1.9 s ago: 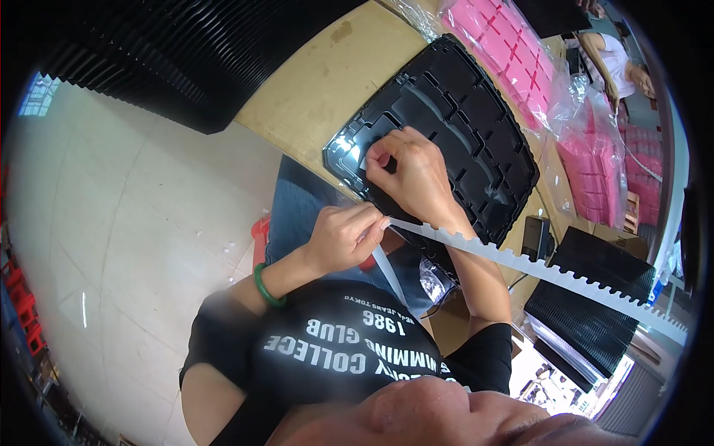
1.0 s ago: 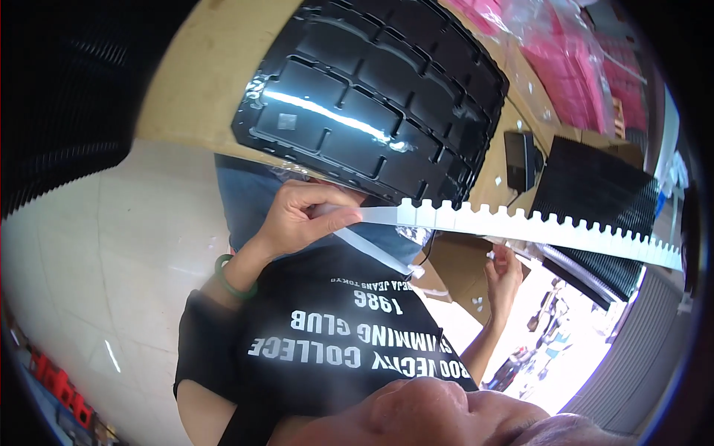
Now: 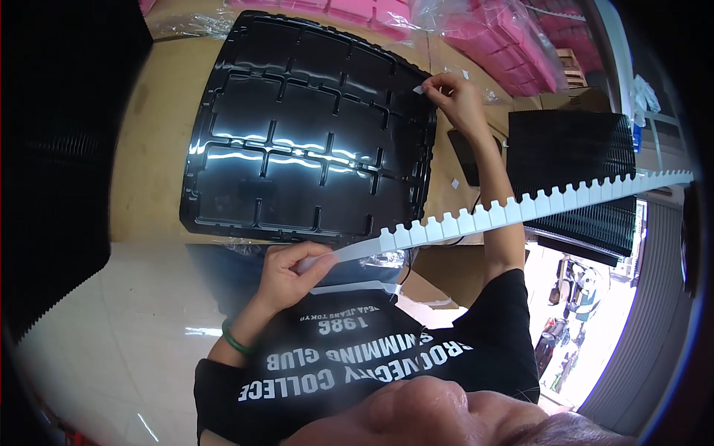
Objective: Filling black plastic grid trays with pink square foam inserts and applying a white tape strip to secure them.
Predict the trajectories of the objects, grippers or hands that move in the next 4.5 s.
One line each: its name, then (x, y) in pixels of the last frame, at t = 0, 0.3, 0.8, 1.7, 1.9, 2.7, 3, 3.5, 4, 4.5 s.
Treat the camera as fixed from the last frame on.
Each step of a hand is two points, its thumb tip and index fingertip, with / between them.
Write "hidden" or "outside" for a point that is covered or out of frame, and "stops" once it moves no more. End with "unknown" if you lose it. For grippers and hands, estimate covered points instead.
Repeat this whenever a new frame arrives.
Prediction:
long white notched tape strip: (502, 215) (503, 221) (503, 220) (501, 224) (497, 219) (496, 206) (494, 207) (493, 214) (478, 215) (481, 215)
small white tape tab: (418, 89) (415, 89) (415, 89) (416, 90) (413, 88) (411, 88) (411, 88) (469, 151) hidden hidden
small white tape tab: hidden hidden hidden hidden hidden hidden hidden hidden (396, 237) (375, 150)
left hand: (332, 261)/(330, 257) (329, 263)/(329, 258) (328, 263)/(329, 257) (328, 262)/(328, 257) (327, 260)/(327, 255) (324, 255)/(325, 249) (324, 255)/(324, 250) (321, 256)/(321, 251) (318, 265)/(318, 261) (296, 254)/(296, 249)
right hand: (427, 89)/(428, 87) (419, 87)/(422, 83) (423, 86)/(424, 83) (421, 90)/(424, 88) (418, 91)/(420, 87) (419, 88)/(420, 85) (417, 93)/(418, 89) (478, 159)/(478, 156) (406, 251)/(398, 237) (384, 148)/(381, 147)

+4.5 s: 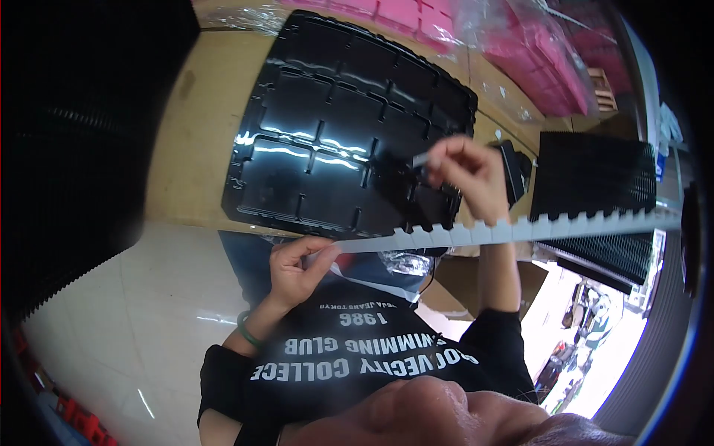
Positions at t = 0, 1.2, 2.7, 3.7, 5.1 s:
long white notched tape strip: (508, 232) (526, 237) (544, 222) (567, 202) (567, 202)
pink foam grid sheet: (385, 13) (385, 13) (385, 13) outside (458, 53)
small white tape tab: (419, 161) (327, 37) (437, 88) hidden hidden
left hand: (332, 252)/(333, 247) (344, 249)/(343, 244) (395, 290)/(402, 273) (367, 13)/(372, 3) (330, 56)/(386, 48)
right hand: (429, 159)/(425, 158) (335, 30)/(337, 32) (447, 90)/(445, 94) (463, 26)/(459, 19) (515, 150)/(516, 138)

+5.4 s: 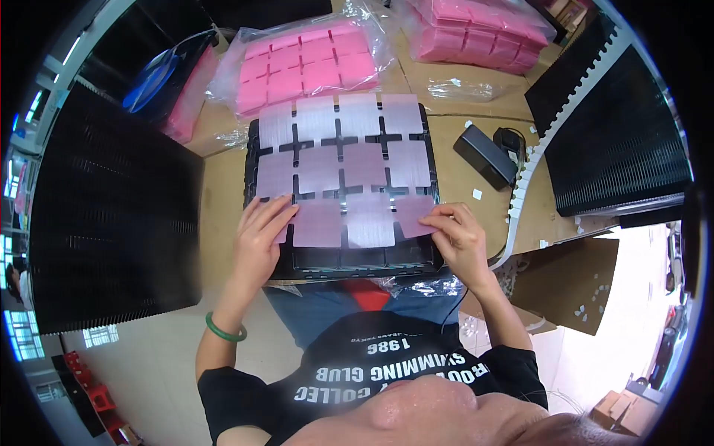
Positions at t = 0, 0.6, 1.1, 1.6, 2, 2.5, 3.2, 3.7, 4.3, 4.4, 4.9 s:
pink foam grid sheet: (341, 167) (338, 183) (335, 186) (337, 189) (342, 187) (341, 188) (342, 191) (339, 191) (344, 195) stops
left hand: (270, 229)/(294, 207) (256, 236)/(273, 215) (259, 241)/(273, 221) (273, 274)/(275, 230) (322, 148)/(323, 132) (268, 133)/(259, 110) (265, 128)/(257, 116) (269, 169)/(251, 138) (282, 269)/(280, 254) (269, 249)/(257, 225) (265, 257)/(242, 220)
right hand: (436, 233)/(426, 222) (427, 249)/(415, 236) (427, 245)/(418, 233) (439, 269)/(431, 244) (411, 131)/(403, 123) (414, 114)/(415, 95) (413, 136)/(417, 116) (431, 212)/(433, 192) (421, 257)/(422, 252) (423, 242)/(424, 222) (426, 250)/(442, 211)

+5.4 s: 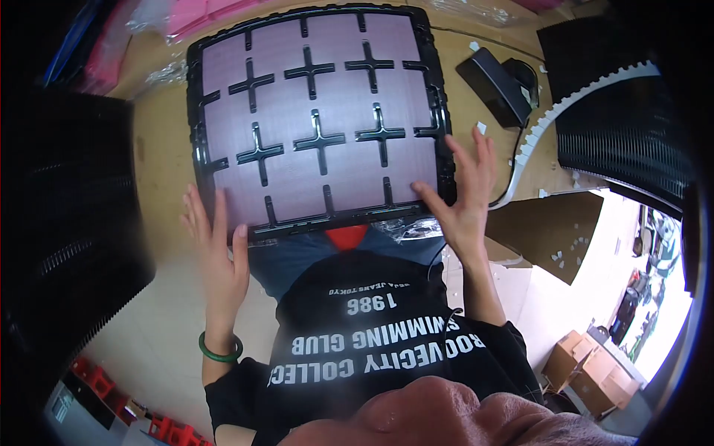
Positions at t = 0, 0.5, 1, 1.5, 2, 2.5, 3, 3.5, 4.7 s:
left hand: (238, 226)/(226, 192) (226, 213)/(200, 184) (233, 210)/(190, 171) (237, 222)/(191, 177) (219, 141)/(199, 97) (207, 89)/(215, 60) (245, 247)/(241, 225) (272, 252)/(241, 231) (263, 261)/(242, 229)
right hand: (427, 184)/(449, 143) (433, 188)/(457, 145) (432, 187)/(458, 145) (440, 186)/(464, 142) (428, 100)/(432, 72) (423, 59)/(403, 38) (421, 208)/(420, 187) (422, 205)/(425, 190) (418, 194)/(420, 186)

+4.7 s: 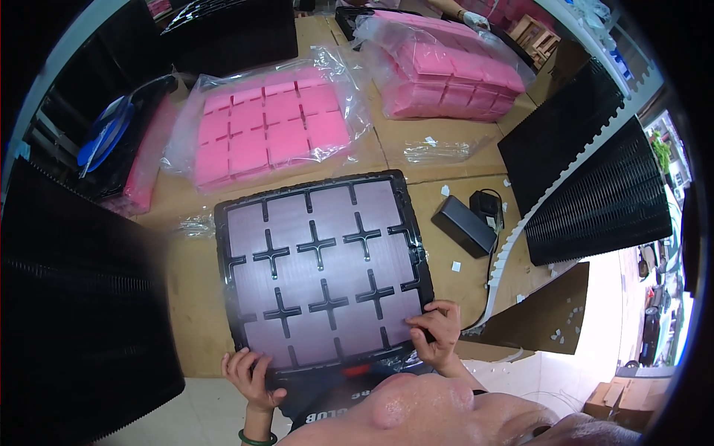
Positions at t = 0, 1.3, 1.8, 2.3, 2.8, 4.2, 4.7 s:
black plastic grid tray: (321, 273) (321, 273) (321, 273) (324, 260) (331, 279) (335, 291) (312, 309)
pink foam grid sheet: (321, 273) (321, 273) (321, 273) (324, 260) (331, 279) (331, 280) (303, 279)
left hand: (287, 387)/(266, 360) (228, 320)/(199, 292) (215, 217)/(202, 202) (240, 200)/(218, 185) (263, 321)/(249, 296) (251, 328)/(240, 321) (196, 355)/(191, 329)
right hand: (411, 328)/(411, 321) (430, 305)/(423, 301) (441, 300)/(440, 292) (384, 178)/(390, 158) (428, 279)/(428, 256) (460, 306)/(450, 276) (477, 290)/(458, 261)

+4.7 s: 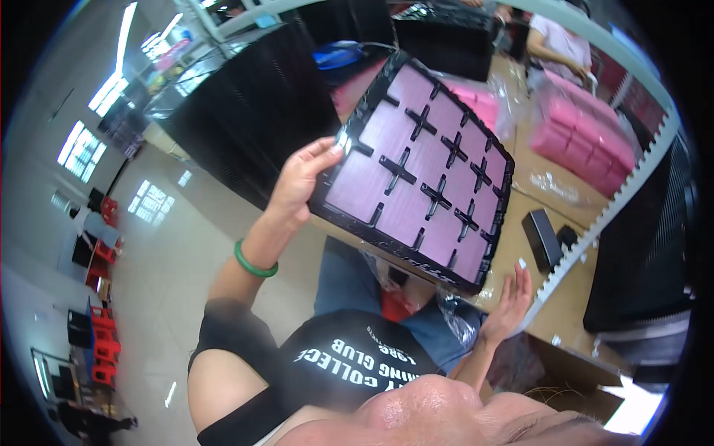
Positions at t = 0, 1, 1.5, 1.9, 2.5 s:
black plastic grid tray: (418, 173) (118, 20) (202, 56) (217, 51) (184, 67)
pink foam grid sheet: (422, 171) (120, 16) hidden hidden hidden
right hand: (526, 295)/(525, 269) (507, 282)/(512, 265) (501, 282)/(506, 266) (498, 282)/(501, 267) (572, 304)/(569, 281)

